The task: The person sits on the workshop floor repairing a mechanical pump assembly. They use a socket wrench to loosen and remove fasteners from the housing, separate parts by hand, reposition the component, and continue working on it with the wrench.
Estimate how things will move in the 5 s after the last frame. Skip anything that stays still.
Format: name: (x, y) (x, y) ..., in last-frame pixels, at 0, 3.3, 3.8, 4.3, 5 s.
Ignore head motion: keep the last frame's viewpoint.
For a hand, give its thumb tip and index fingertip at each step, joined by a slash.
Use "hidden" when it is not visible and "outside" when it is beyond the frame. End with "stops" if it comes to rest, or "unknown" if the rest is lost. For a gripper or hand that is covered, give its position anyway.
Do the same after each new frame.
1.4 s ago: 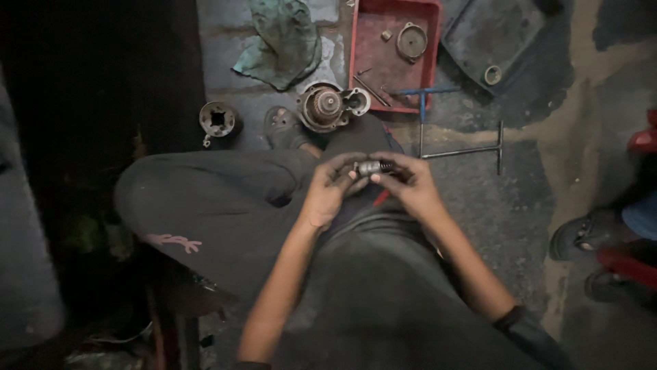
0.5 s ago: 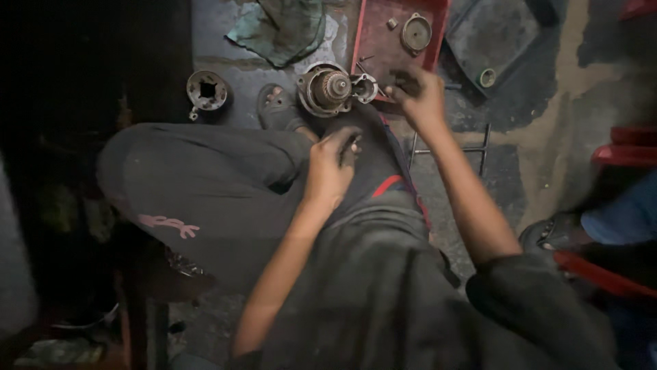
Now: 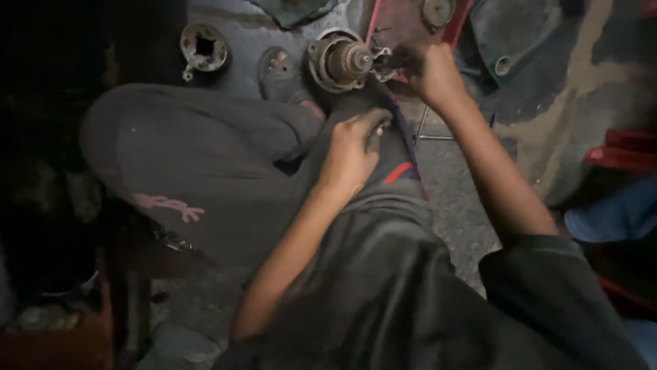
metal plunger with spring: (393, 62) hidden hidden (387, 64) (377, 71)
right hand: (410, 69)/(398, 54) (442, 55)/(435, 35) (410, 54)/(410, 44) (389, 69)/(391, 54) (373, 78)/(379, 60)

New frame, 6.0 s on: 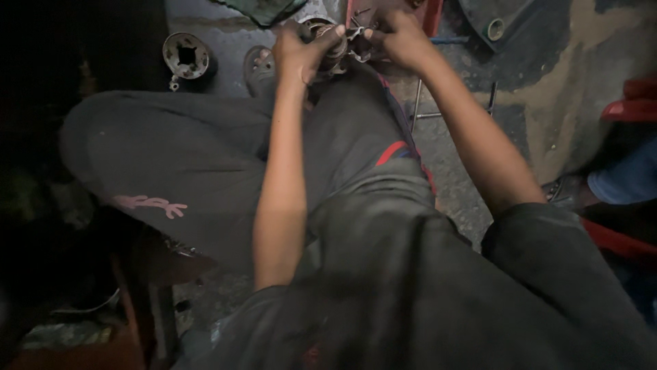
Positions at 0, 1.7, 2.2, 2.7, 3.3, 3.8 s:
round metal pump housing: (328, 46) (348, 50) (340, 50) (340, 50) (326, 44) (323, 43)
left hand: (347, 25)/(308, 32) (343, 32)/(320, 39) (343, 30)/(320, 34) (346, 29)/(319, 29) (339, 20)/(312, 28) (293, 7)/(295, 21)

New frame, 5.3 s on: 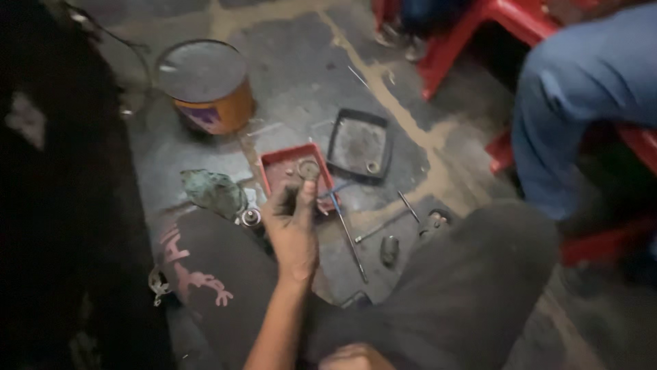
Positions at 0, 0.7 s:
left hand: (313, 182)/(315, 191) (290, 177)/(296, 174)
right hand: outside (462, 314)/(453, 304)

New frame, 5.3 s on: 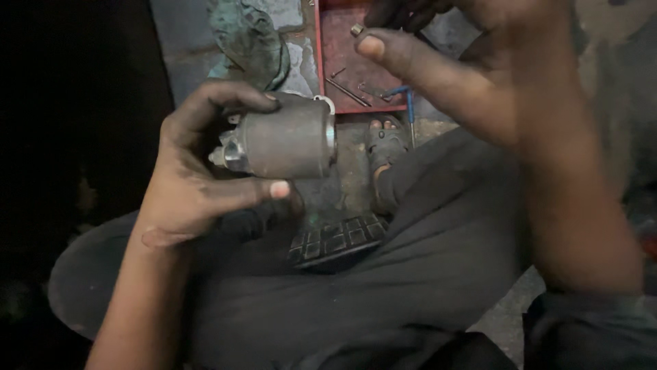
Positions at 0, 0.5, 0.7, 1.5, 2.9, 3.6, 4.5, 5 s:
round metal pump housing: (321, 105) (321, 105) (321, 105) (298, 110) (297, 104) (302, 103) (299, 98) (306, 102)
grey cylindrical solenoid: (279, 142) (263, 130) (257, 118) (289, 132) (278, 117) (301, 122) (311, 125) (314, 114)
left hand: (284, 192)/(261, 118) (265, 164)/(252, 97) (258, 139)/(248, 91) (293, 154)/(282, 114) (278, 110)/(267, 101) (308, 138)/(295, 103) (317, 143)/(312, 111) (317, 145)/(312, 102)
right hand: (404, 56)/(401, 33) (433, 91)/(444, 32) unknown

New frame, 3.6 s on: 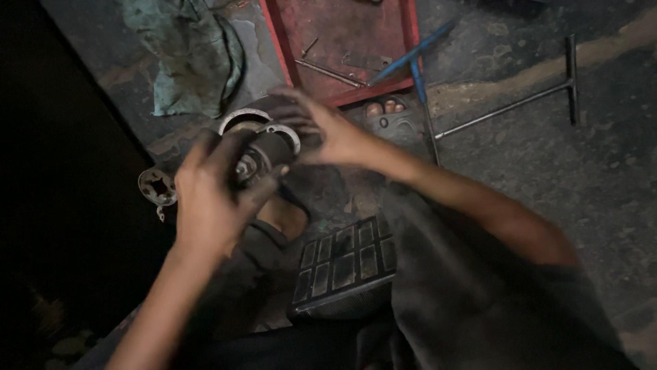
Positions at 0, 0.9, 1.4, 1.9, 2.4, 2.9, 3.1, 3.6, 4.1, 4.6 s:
round metal pump housing: (259, 125) (250, 124) (264, 122) (236, 133) (198, 195) (212, 190) (216, 187) (241, 166) (232, 179) (227, 160)
grey cylindrical solenoid: (262, 156) (283, 143) (281, 131) (285, 140) (271, 106) (261, 93) (261, 86) (251, 92) (245, 106) (249, 114)
left hand: (276, 175)/(248, 131) (298, 162)/(278, 125) (296, 169)/(274, 116) (264, 177)/(247, 141) (283, 133)/(250, 91) (289, 108)/(259, 54) (287, 106)/(249, 53) (282, 118)/(273, 79) (256, 152)/(260, 120) (267, 155)/(236, 97)
right hand: (294, 170)/(271, 107) (298, 152)/(282, 105) (287, 155)/(275, 106) (289, 170)/(271, 124) (282, 143)/(289, 61) (256, 139)/(268, 61) (249, 134)/(268, 61) (239, 115)/(270, 62) (244, 129)/(258, 65) (245, 113)/(246, 70)

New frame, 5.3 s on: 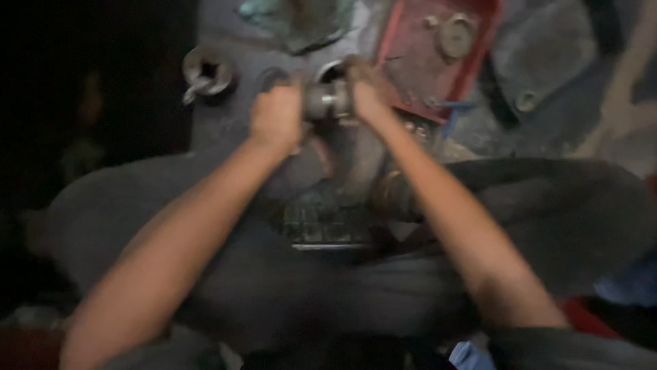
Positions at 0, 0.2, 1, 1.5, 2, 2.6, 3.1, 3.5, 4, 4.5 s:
round metal pump housing: (342, 95) (353, 95) (353, 96) (387, 86) (414, 79) (368, 101) (358, 96) (360, 86) (371, 73) (370, 77)
grey cylindrical solenoid: (316, 102) (330, 101) (323, 110) (361, 96) (353, 102) (344, 108) (334, 106) (344, 91) (354, 73) hidden
left hand: (300, 129)/(296, 82) (306, 122)/(315, 68) (309, 138)/(315, 75) (342, 127)/(356, 64) (347, 133)/(359, 70) (327, 138)/(333, 78) (317, 129)/(322, 78) (334, 110)/(333, 72) (342, 83)/(339, 56) (330, 100)/(332, 59)
right hand: (351, 65)/(345, 62) (367, 78)/(357, 85) (367, 93)/(355, 90) (408, 68)/(386, 73) (434, 61)/(414, 64) (384, 83)/(371, 86) (370, 78)/(360, 80) (363, 63)/(361, 60) outside outside

